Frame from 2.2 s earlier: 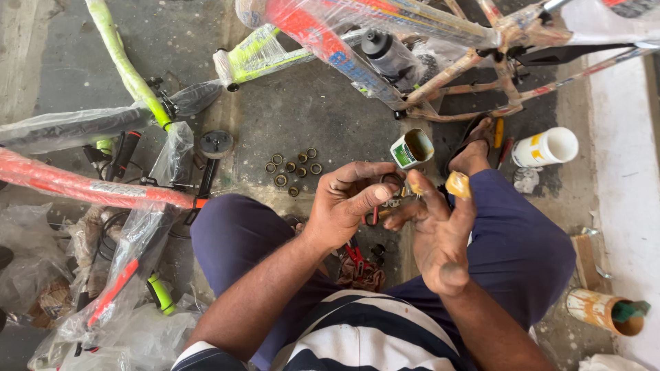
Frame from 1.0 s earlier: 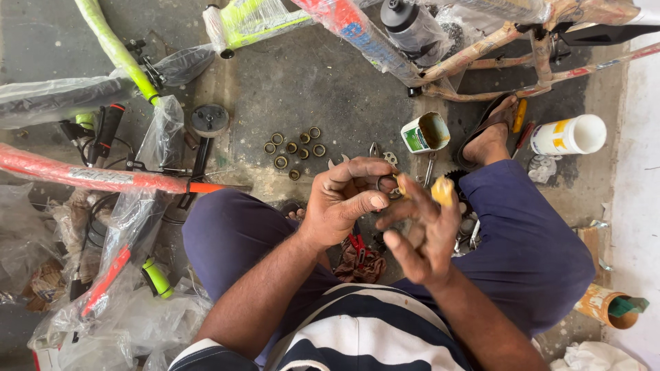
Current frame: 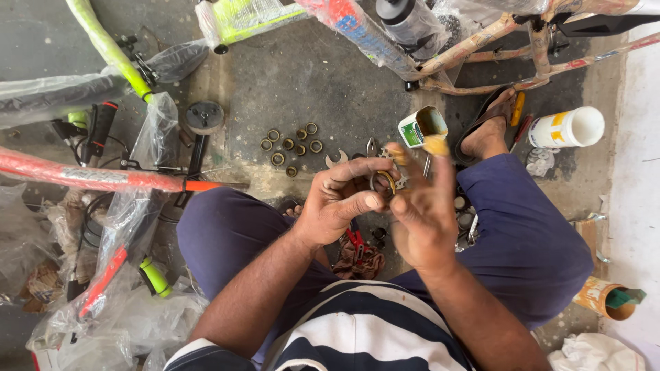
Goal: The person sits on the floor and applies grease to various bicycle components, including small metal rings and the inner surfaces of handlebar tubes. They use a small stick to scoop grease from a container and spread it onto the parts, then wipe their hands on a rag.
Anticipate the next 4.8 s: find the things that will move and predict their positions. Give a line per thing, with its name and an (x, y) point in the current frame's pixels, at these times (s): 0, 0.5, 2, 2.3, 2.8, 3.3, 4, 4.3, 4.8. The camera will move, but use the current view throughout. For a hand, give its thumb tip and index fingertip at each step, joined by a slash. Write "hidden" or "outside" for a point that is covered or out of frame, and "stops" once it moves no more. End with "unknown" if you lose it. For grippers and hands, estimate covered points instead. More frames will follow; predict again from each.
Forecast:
small metal bearing ring: (383, 184) (386, 184) (381, 180) (376, 176) (375, 174) (381, 181) (378, 176) (375, 171) (378, 182)
left hand: (376, 200)/(387, 162) (382, 199)/(391, 169) (371, 191)/(382, 159) (365, 189)/(368, 156) (369, 189)/(372, 156) (372, 197)/(377, 161) (369, 192)/(373, 159) (368, 189)/(367, 157) (371, 196)/(377, 158)
right hand: (404, 204)/(432, 138) (381, 238)/(423, 215) (399, 189)/(427, 121) (389, 213)/(440, 161) (382, 219)/(428, 174) (394, 193)/(424, 129) (380, 215)/(427, 171) (390, 223)/(435, 172) (386, 222)/(436, 172)

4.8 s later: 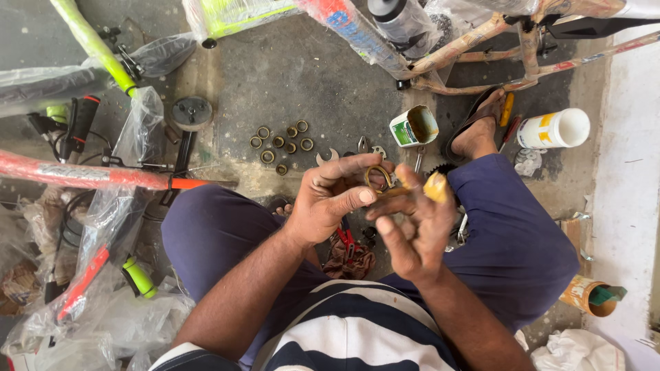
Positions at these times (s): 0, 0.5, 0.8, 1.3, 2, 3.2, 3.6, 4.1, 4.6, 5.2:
reddish-brown patterned rag: (349, 262) (349, 262) (349, 262) (349, 262) (349, 262) (349, 262) (349, 262) (343, 252) (356, 247) (335, 259)
left hand: (370, 193)/(378, 154) (371, 193)/(376, 157) (372, 191)/(377, 155) (382, 196)/(396, 165) (388, 189)/(390, 154) (356, 184)/(352, 180) (365, 220)/(358, 208) (342, 269)/(342, 267) (346, 258)/(349, 247) (336, 257)/(333, 253)
right hand: (385, 221)/(438, 171) (375, 225)/(420, 195) (374, 231)/(415, 206) (366, 236)/(413, 201) (462, 179)/(527, 133) (489, 154)/(548, 137) (494, 153)/(550, 139) (495, 152)/(549, 137) (490, 151)/(541, 135) (489, 149)/(537, 133)

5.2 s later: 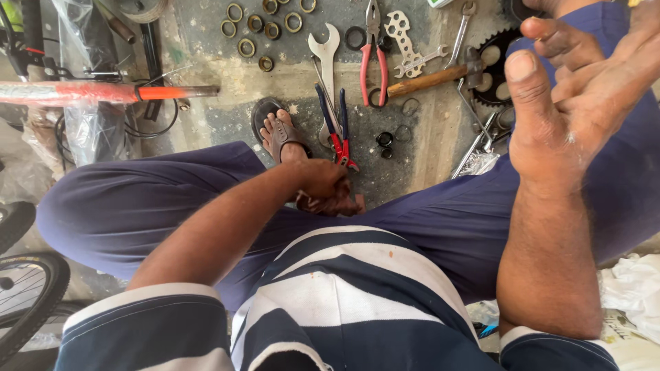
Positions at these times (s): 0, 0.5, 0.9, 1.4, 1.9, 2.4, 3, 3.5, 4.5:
reddish-brown patterned rag: (332, 202) (362, 172) (341, 290) stops
orange bicycle fork with plastic-wrapped mudguard: (93, 93) (93, 93) (93, 93) (77, 71) (51, 98) outside outside outside outside
left hand: (341, 191)/(340, 184) (374, 184)/(372, 171) (391, 117)/(400, 85) (186, 90)/(179, 76) (158, 90)/(153, 89) unknown
right hand: (535, 63)/outside (510, 73)/(640, 2) (527, 76)/(522, 63) (556, 173)/(582, 161) (626, 189)/outside (474, 218)/(659, 145) outside unknown

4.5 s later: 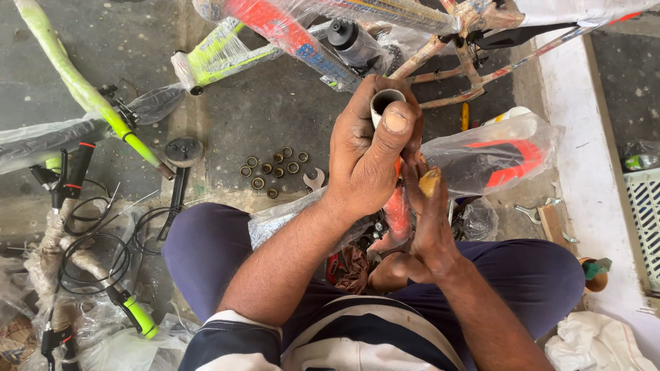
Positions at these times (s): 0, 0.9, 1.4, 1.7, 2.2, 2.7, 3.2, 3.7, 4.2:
orange bicycle fork with plastic-wrapped mudguard: (397, 201) (389, 199) (396, 202) (399, 202) (400, 203) (401, 201) (427, 195) (405, 200) (409, 208)
left hand: (396, 114)/(408, 122) (386, 111)/(399, 117) (395, 136)/(419, 144) (397, 137)/(420, 147) (398, 139)/(420, 145) (406, 122)/(403, 124) (449, 142)/(445, 143) (461, 149)/(441, 141) (458, 141)/(429, 132)
right hand: (391, 269)/(437, 172) (402, 261)/(445, 175) (464, 251)/(450, 156) (383, 276)/(438, 191) (421, 262)/(463, 164) (378, 261)/(430, 183) (423, 248)/(481, 162) (393, 264)/(433, 175) (397, 269)/(437, 181)

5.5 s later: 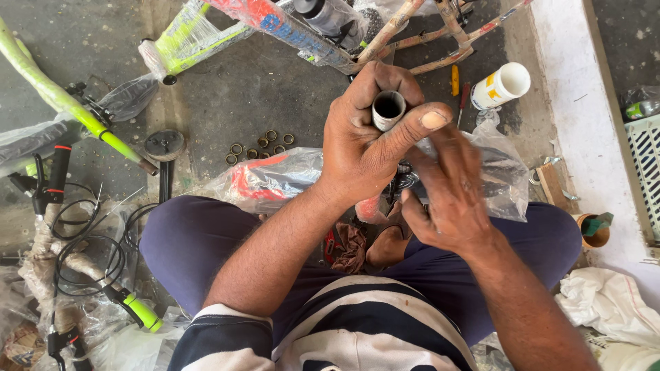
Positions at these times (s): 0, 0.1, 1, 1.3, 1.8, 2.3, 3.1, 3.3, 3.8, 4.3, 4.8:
orange bicycle fork with plastic-wrapped mudguard: (379, 185) (379, 186) (397, 171) (410, 170) (405, 166) (400, 170) (375, 172) (379, 162) (388, 138) (306, 166) (221, 141)
left hand: (437, 119)/(409, 112) (437, 121)/(409, 114) (408, 90)/(401, 79) (419, 96)/(406, 82) (434, 81)/(407, 73) (434, 90)/(404, 79) (433, 80)/(403, 75) (431, 78)/(396, 71) (403, 44)/(362, 62) (288, 84)/(262, 79) (203, 112)/(177, 125)
right hand: (404, 192)/(410, 143) (395, 202)/(419, 137) (420, 203)/(482, 138) (400, 185)/(461, 103) (394, 195)/(466, 121) (410, 201)/(467, 131) (375, 192)/(421, 138) (377, 195)/(417, 141) (407, 196)/(469, 150) (485, 236)/(530, 178) (445, 209)/(518, 144)

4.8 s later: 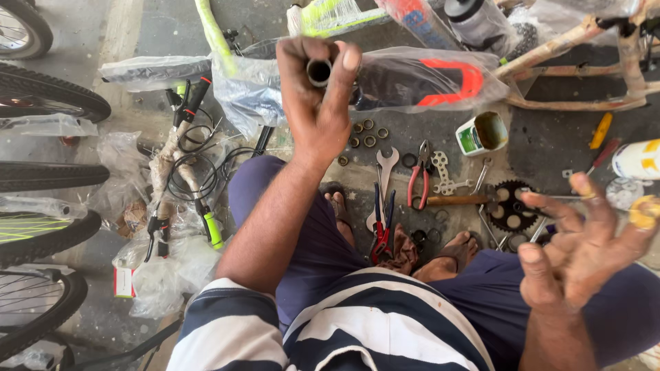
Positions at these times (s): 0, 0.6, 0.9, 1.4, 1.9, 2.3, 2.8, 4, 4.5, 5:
orange bicycle fork with plastic-wrapped mudguard: (351, 88) (333, 103) (337, 110) (343, 113) (324, 112) (311, 120) (313, 121) (305, 124) (282, 125) (287, 127)
left hand: (349, 57)/(323, 61) (359, 155)/(363, 129) (371, 167)/(377, 139) (376, 170)/(386, 147) (355, 174)/(358, 143) (331, 190)/(312, 139) (336, 189)/(308, 138) (319, 180)/(281, 145) (280, 164)/(262, 148) (306, 167)/(295, 151)
right hand: (528, 239)/(655, 206) (410, 221)/(443, 132) (376, 222)/(405, 134) (364, 193)/(401, 143) (401, 220)/(413, 151) (348, 205)/(332, 174) (354, 208)/(340, 171) (416, 189)/(408, 130) (404, 177)/(393, 125) (345, 201)/(327, 139)

